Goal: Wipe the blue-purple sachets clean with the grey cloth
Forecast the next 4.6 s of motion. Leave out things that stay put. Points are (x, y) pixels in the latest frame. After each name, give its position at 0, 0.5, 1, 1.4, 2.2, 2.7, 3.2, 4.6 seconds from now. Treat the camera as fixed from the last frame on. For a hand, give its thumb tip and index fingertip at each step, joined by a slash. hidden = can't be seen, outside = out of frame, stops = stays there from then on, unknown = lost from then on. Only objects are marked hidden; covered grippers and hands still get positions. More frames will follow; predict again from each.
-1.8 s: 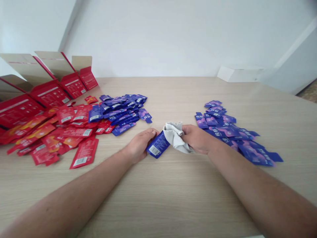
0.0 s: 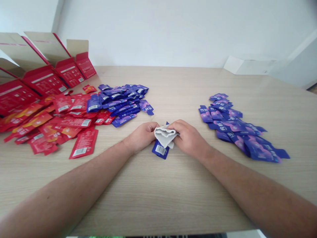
grey cloth: (165, 136) (156, 155) (163, 142) (162, 143) (159, 149) (168, 129) (167, 130) (180, 123)
blue-purple sachet: (162, 143) (161, 133) (161, 128) (160, 128) (163, 130) (163, 142) (164, 143) (146, 117)
left hand: (164, 134)/(161, 136) (162, 128)/(159, 130) (160, 124)/(156, 126) (161, 124)/(157, 126) (163, 127)/(159, 129) (167, 133)/(165, 134) (168, 133)/(167, 135) (142, 112)/(139, 115)
right hand: (172, 136)/(165, 133) (167, 149)/(158, 146) (170, 143)/(163, 140) (171, 143)/(164, 140) (171, 143)/(162, 140) (177, 132)/(170, 128) (178, 132)/(171, 127) (186, 123)/(183, 120)

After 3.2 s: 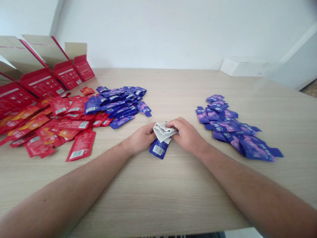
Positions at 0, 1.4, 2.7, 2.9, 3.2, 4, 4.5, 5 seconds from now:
grey cloth: (164, 132) (176, 124) (172, 131) (175, 133) (174, 133) (173, 131) (181, 116) (177, 119)
blue-purple sachet: (160, 144) (143, 119) hidden hidden hidden hidden hidden hidden
blue-purple sachet: (202, 116) (202, 116) (202, 116) (202, 116) (203, 117) (190, 96) (161, 145) (162, 145)
left hand: (165, 135)/(164, 137) (138, 114)/(136, 117) (188, 110)/(186, 111) (208, 114)/(201, 117) (218, 117)/(207, 117) (197, 92)/(193, 97) (166, 137)/(161, 139) (159, 136)/(156, 142)
right hand: (174, 133)/(168, 129) (183, 124)/(180, 121) (181, 130)/(176, 126) (182, 130)/(177, 125) (180, 126)/(176, 115) (181, 131)/(177, 126) (188, 120)/(185, 117) (178, 121)/(176, 117)

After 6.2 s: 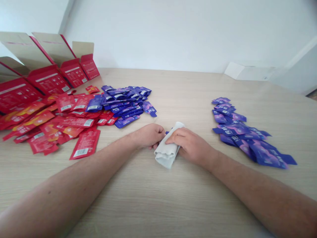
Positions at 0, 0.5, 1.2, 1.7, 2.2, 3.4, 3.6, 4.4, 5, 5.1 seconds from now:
grey cloth: (168, 149) (168, 148) (168, 148) (164, 159) (167, 147) (164, 160) (166, 151) (164, 160) (166, 155) (164, 159)
blue-purple sachet: (166, 136) (169, 134) (168, 133) (159, 146) (163, 142) (158, 146) (166, 135) (159, 146) (160, 144) (159, 146)
right hand: (176, 146)/(166, 144) (175, 148)/(166, 145) (175, 148)/(166, 145) (174, 152)/(164, 150) (174, 149)/(165, 146) (174, 153)/(163, 151) (175, 150)/(164, 148) (175, 153)/(163, 152) stops

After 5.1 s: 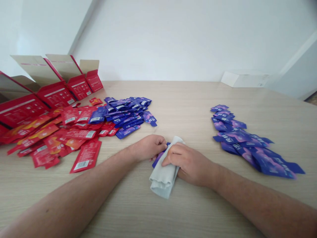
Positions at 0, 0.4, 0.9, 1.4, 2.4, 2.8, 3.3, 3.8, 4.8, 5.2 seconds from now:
grey cloth: (165, 171) (166, 166) (167, 165) (166, 165) (180, 135) (186, 129) (183, 132) (182, 134) (168, 158) (163, 171)
blue-purple sachet: (159, 157) (162, 153) (161, 154) (166, 147) (163, 151) (164, 140) (159, 157) (160, 157) (163, 150) (160, 154)
left hand: (168, 147)/(165, 152) (168, 146)/(165, 152) (169, 146)/(165, 152) (169, 147)/(165, 152) (162, 141)/(160, 145) (160, 144)/(158, 145) (166, 160)/(156, 145) (163, 150)/(157, 152) (167, 149)/(164, 154) (166, 148)/(164, 154)
right hand: (175, 164)/(165, 163) (175, 162)/(166, 160) (176, 162)/(166, 160) (175, 162)/(166, 160) (186, 137)/(181, 133) (188, 132)/(186, 127) (187, 135)/(184, 131) (186, 136)/(182, 132) (175, 158)/(166, 156) (173, 164)/(164, 163)

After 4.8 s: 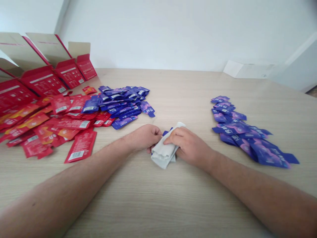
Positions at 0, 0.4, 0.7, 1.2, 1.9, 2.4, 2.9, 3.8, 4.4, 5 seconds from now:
grey cloth: (166, 149) (161, 162) (164, 150) (161, 160) (163, 156) (167, 146) (166, 150) (160, 163) (166, 148) (168, 144)
blue-purple sachet: (161, 140) (158, 145) (164, 137) (157, 145) (158, 144) (158, 151) (157, 148) (157, 145) (159, 143) (158, 152)
right hand: (173, 149)/(164, 147) (170, 155)/(161, 154) (171, 150)/(162, 148) (171, 153)/(161, 152) (173, 151)/(163, 149) (176, 147)/(165, 144) (177, 147)/(165, 145) (170, 155)/(161, 154) (173, 149)/(163, 148) (176, 146)/(164, 144)

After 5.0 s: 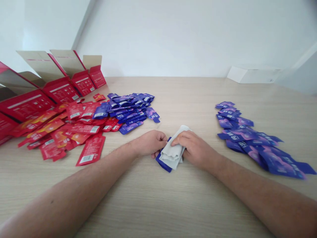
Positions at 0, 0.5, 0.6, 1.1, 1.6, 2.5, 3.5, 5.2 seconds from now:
grey cloth: (173, 150) (169, 161) (171, 154) (169, 162) (170, 156) (168, 164) (173, 151) hidden
blue-purple sachet: (164, 157) (162, 151) (162, 151) (162, 152) (162, 151) (162, 151) (146, 129) hidden
left hand: (169, 146)/(167, 150) (169, 146)/(167, 150) (169, 146)/(167, 150) (167, 147)/(166, 151) (166, 147)/(165, 152) (166, 148)/(165, 153) (144, 137)/(143, 130) (259, 131)/(254, 130)
right hand: (181, 152)/(170, 150) (179, 155)/(168, 155) (180, 153)/(169, 152) (179, 157)/(167, 156) (182, 157)/(167, 156) (182, 159)/(166, 158) (184, 148)/(173, 144) unknown

